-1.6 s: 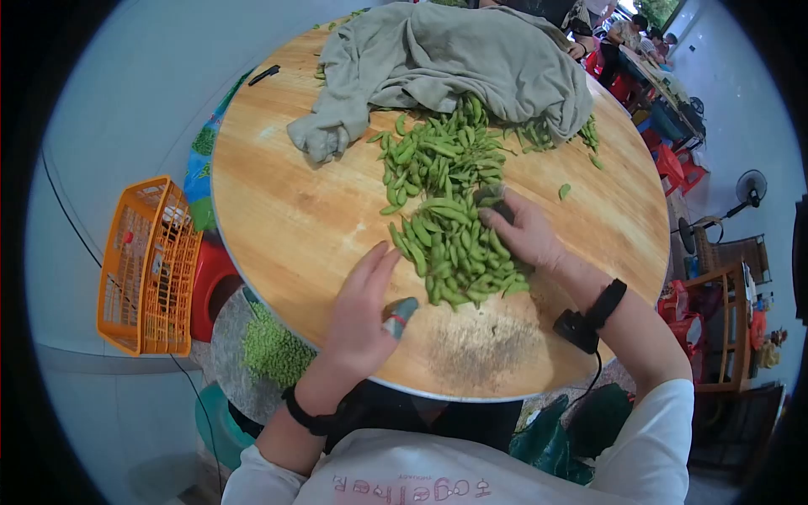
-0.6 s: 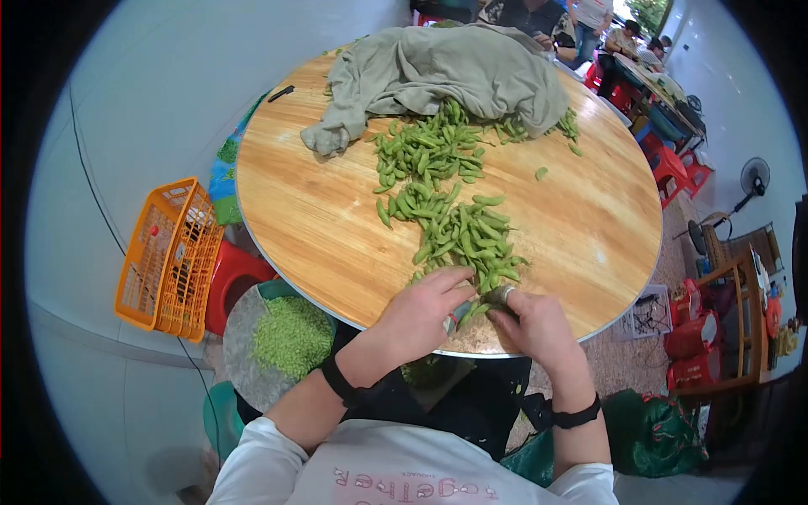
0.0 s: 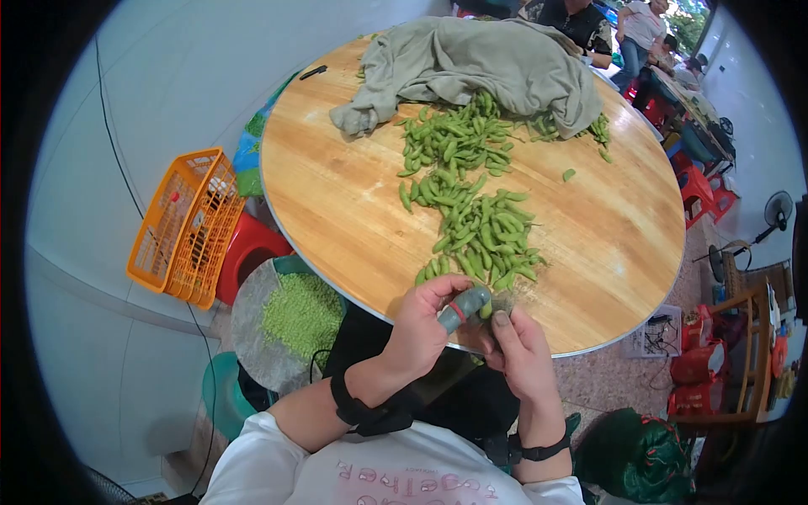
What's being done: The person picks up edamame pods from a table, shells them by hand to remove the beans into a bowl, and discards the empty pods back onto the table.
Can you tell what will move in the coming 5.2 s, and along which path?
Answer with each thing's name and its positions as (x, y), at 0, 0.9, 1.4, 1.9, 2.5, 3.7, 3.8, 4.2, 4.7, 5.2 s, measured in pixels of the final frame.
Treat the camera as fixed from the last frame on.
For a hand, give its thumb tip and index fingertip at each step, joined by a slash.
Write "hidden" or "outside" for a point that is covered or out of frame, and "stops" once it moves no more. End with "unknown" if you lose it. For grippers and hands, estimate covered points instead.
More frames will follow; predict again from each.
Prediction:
small black-handled shelling knife: hidden hidden (487, 351) (491, 319) (472, 351) (491, 345) (492, 345) (461, 335) (466, 305) (485, 300)
green edamame pod: (485, 307) (453, 328) hidden hidden hidden hidden hidden hidden hidden hidden
green edamame pod: (504, 283) (504, 283) (504, 283) (465, 306) (453, 324) (452, 341) (452, 346) (415, 389) hidden hidden
green edamame pod: hidden (432, 279) (432, 279) (432, 279) (432, 279) (432, 279) (432, 279) (432, 279) (447, 293) (464, 283)
handful of shelled green beans: hidden hidden hidden hidden hidden (438, 343) (437, 339) (435, 325) (431, 305) (428, 285)
left hand: (471, 296)/(475, 285) (449, 348)/(460, 332) (433, 361)/(461, 350) (417, 297)/(426, 287) (449, 314)/(457, 301) (456, 351)/(474, 310) (448, 350)/(464, 306) (380, 268)/(383, 259) (423, 301)/(439, 281) (459, 300)/(461, 282)
right hand: (490, 318)/(485, 319) (470, 341)/(462, 352) (466, 352)/(465, 349) (478, 321)/(486, 310) (475, 333)/(464, 349) (472, 339)/(469, 335) (472, 342)/(469, 341) (431, 344)/(437, 343) (448, 302)/(465, 307) (488, 295)/(475, 302)

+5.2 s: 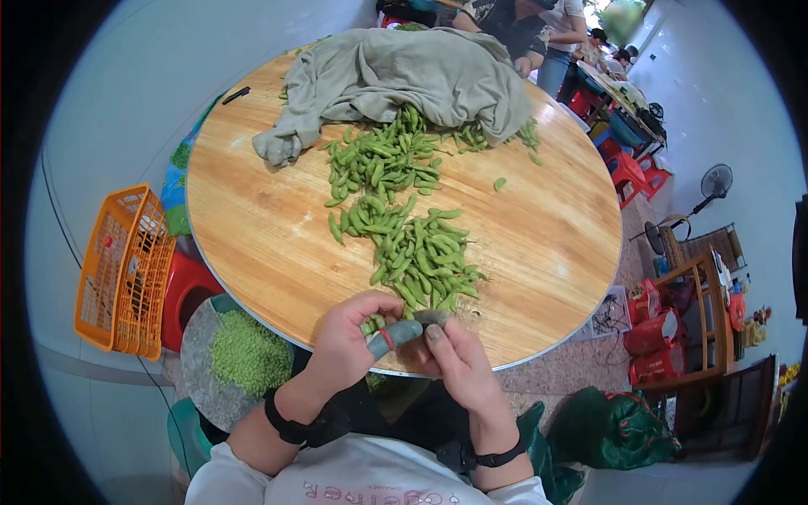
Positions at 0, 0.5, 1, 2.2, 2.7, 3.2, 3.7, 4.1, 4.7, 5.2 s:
small black-handled shelling knife: (432, 331) (426, 367) hidden (403, 366) (399, 351) (398, 381) (414, 363) (427, 348) (421, 341) (416, 336)
green edamame pod: (408, 314) (412, 330) (412, 344) (382, 399) hidden hidden hidden hidden hidden hidden
green edamame pod: (361, 318) (361, 318) (361, 318) (361, 318) (374, 350) (384, 367) (387, 340) hidden hidden hidden
green edamame pod: (377, 274) (377, 274) (377, 274) (377, 274) (377, 274) (377, 274) (377, 274) (377, 274) (368, 295) (376, 308)
handful of shelled green beans: (372, 324) (378, 342) (386, 356) hidden hidden hidden (362, 343) hidden hidden hidden
left hand: (406, 334)/(406, 317) (410, 347)/(406, 332) (413, 366)/(412, 348) (318, 319)/(320, 309) (357, 343)/(364, 326) (381, 362)/(381, 359) (385, 359)/(390, 333) (387, 369)/(398, 335) (331, 313)/(334, 305) (376, 324)/(381, 314)
right hand: (435, 326)/(422, 333) (424, 353)/(412, 367) (426, 360)/(420, 371) (378, 375)/(390, 370) (381, 344)/(381, 364) (394, 358)/(389, 375) (402, 356)/(401, 369) (409, 347)/(407, 348) (377, 312)/(394, 312) (411, 314)/(398, 320)

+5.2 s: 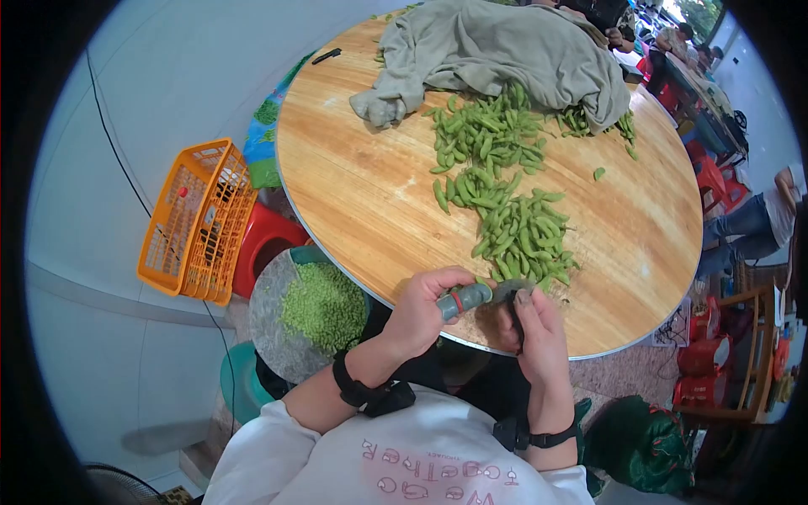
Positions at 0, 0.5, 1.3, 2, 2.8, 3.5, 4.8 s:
small black-handled shelling knife: (514, 316) (516, 330) (522, 298) (520, 338) hidden hidden (539, 351)
green edamame pod: (486, 284) (506, 298) (466, 282) hidden hidden hidden hidden
green edamame pod: hidden (507, 281) (502, 282) (501, 312) (529, 273) (520, 319) (461, 371)
left hand: (477, 299)/(483, 289) (497, 303)/(502, 293) (462, 286)/(478, 274) (503, 298)/(507, 291) (522, 278)/(524, 265) (513, 311)/(533, 293) (471, 271)/(483, 254)
right hand: (513, 293)/(499, 297) (515, 313)/(503, 316) (514, 295)/(530, 294) (521, 312)/(512, 329) (536, 285)/(530, 288) (541, 297)/(538, 299) (516, 361)/(511, 334)

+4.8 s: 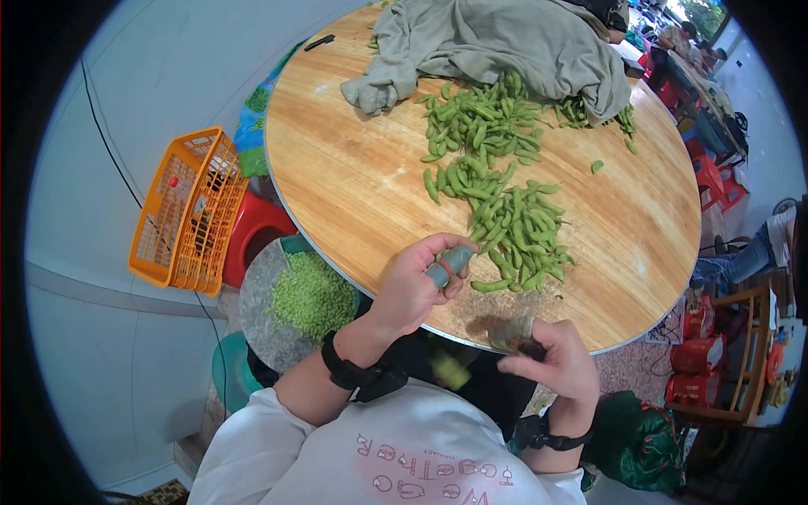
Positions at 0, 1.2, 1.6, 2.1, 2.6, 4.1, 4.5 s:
small black-handled shelling knife: (530, 350) (510, 319) (508, 328) hidden hidden (532, 303) (519, 336)
green edamame pod: (490, 285) (490, 288) (494, 301) (501, 269) (510, 298) hidden hidden
green edamame pod: hidden hidden hidden hidden hidden (507, 283) (501, 309)
handful of shelled green beans: hidden hidden hidden (475, 275) (489, 292) hidden hidden
left hand: (460, 265)/(474, 247) (485, 277)/(487, 275) (485, 288)/(493, 289) (500, 284)/(502, 267) (506, 303)/(521, 250) (494, 300)/(508, 275) (501, 296)/(507, 285)
right hand: (506, 360)/(501, 332) (512, 290)/(499, 314) (505, 301)/(492, 308) (515, 288)/(506, 293) (526, 269)/(520, 262) (523, 292)/(522, 290) (518, 310)/(502, 310)

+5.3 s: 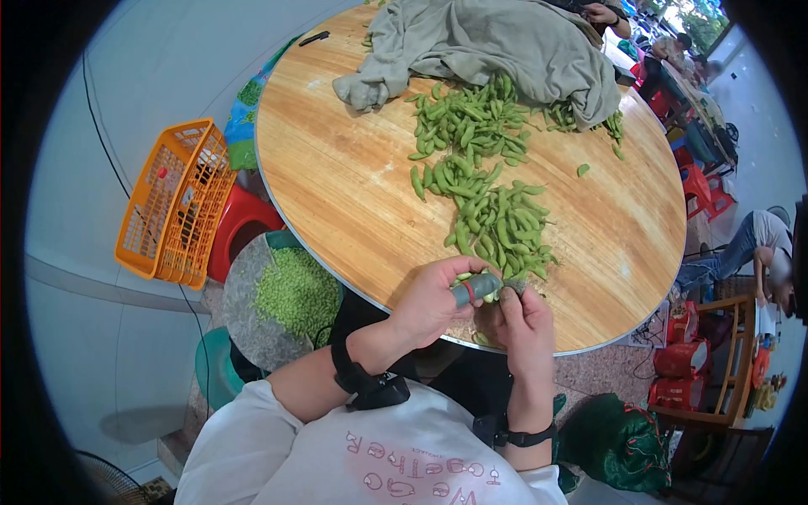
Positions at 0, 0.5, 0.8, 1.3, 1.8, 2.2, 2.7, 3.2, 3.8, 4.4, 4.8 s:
small black-handled shelling knife: (515, 310) (523, 298) (530, 296) (527, 313) (501, 322) (517, 315) (526, 279) (535, 310) (501, 338) (503, 362) (528, 295)
green edamame pod: (492, 288) (479, 280) (494, 330) hidden hidden hidden hidden hidden hidden hidden hidden
green edamame pod: hidden hidden hidden (509, 295) (496, 293) (509, 298) (509, 313) hidden hidden hidden hidden
green edamame pod: hidden hidden hidden hidden hidden hidden hidden (509, 303) (495, 311) (490, 289) (487, 334)
handful of shelled green beans: hidden hidden hidden (479, 295) (460, 286) (472, 291) (469, 303) (470, 283) (459, 291) (463, 299) (466, 306)
left hand: (482, 296)/(496, 276) (465, 297)/(485, 270) (480, 331)/(493, 324) (501, 311)/(516, 293) (485, 295)/(489, 282) (496, 307)/(500, 292) (481, 315)/(511, 305) (496, 296)/(506, 283) (480, 313)/(490, 297) (474, 295)/(484, 284) (483, 308)/(503, 287)
right hand: (501, 294)/(497, 305) (513, 294)/(530, 295) (520, 286)/(534, 291) (519, 307)/(508, 305) (502, 309)/(494, 326) (501, 306)/(493, 314) (518, 276)/(530, 280) (518, 303)/(513, 305) (501, 318)/(493, 330) (492, 361)/(491, 353) (517, 287)/(528, 293)

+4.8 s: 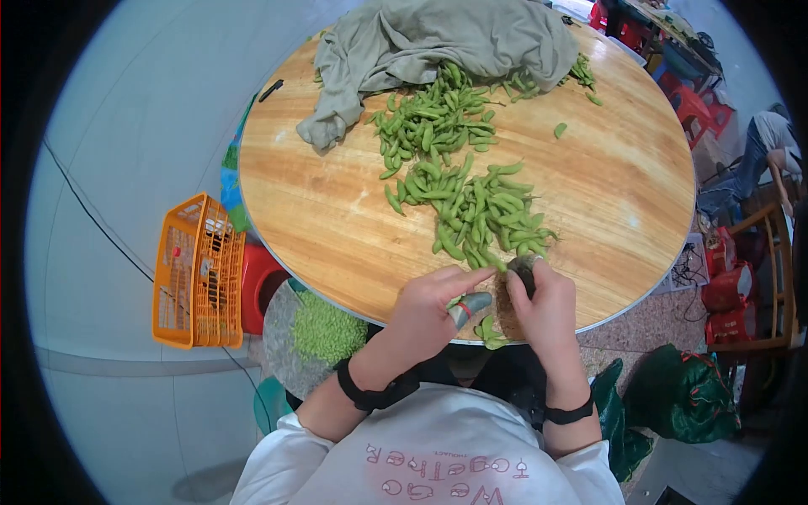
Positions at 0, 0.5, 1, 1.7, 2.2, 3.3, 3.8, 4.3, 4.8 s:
small black-handled shelling knife: (525, 280) (511, 299) (501, 329) (519, 300) (529, 281) (510, 297) (495, 276) (487, 335) (503, 328)
green edamame pod: (497, 263) (490, 287) (480, 304) (492, 276) (498, 287) (479, 324) hidden hidden hidden
handful of shelled green beans: (454, 310) (460, 316) (444, 292) (462, 284) (468, 289) (442, 294) hidden hidden hidden
left hand: (478, 306)/(491, 280) (478, 306)/(496, 283) (470, 300)/(478, 279) (490, 291)/(494, 274) (492, 300)/(492, 279) (467, 316)/(478, 300) (272, 319)/(271, 310) (445, 329)/(463, 294) (485, 310)/(485, 294)
right hand: (512, 275)/(525, 278) (495, 298)/(491, 298) (498, 308)/(489, 325) (509, 289)/(505, 303) (507, 282)/(507, 286) (493, 300)/(489, 295) (483, 276)/(495, 267) (471, 311)/(460, 310) (502, 310)/(497, 328)

